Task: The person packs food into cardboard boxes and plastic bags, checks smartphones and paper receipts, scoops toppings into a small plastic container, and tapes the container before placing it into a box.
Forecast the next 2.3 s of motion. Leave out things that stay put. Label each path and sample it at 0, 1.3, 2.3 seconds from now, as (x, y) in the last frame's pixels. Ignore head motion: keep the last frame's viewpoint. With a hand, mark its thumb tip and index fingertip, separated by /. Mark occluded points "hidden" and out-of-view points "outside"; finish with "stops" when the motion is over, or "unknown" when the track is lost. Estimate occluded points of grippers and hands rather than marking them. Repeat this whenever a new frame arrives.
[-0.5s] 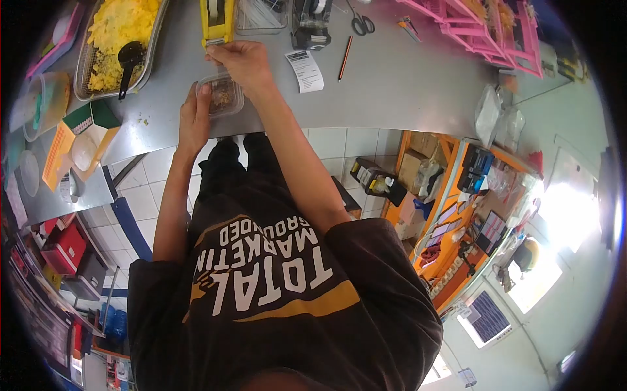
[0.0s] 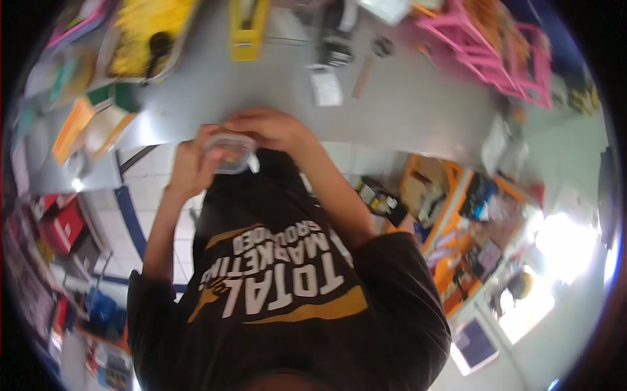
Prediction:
small clear plastic container with toppings: (230, 153) hidden (132, 111)
orange and green cardboard food box: (94, 127) (93, 124) (107, 127)
left hand: (218, 142)/(217, 125) (94, 132)/(86, 130) (93, 147)/(91, 141)
right hand: (228, 124)/(222, 127) (117, 115)/(121, 104) (91, 140)/(87, 131)

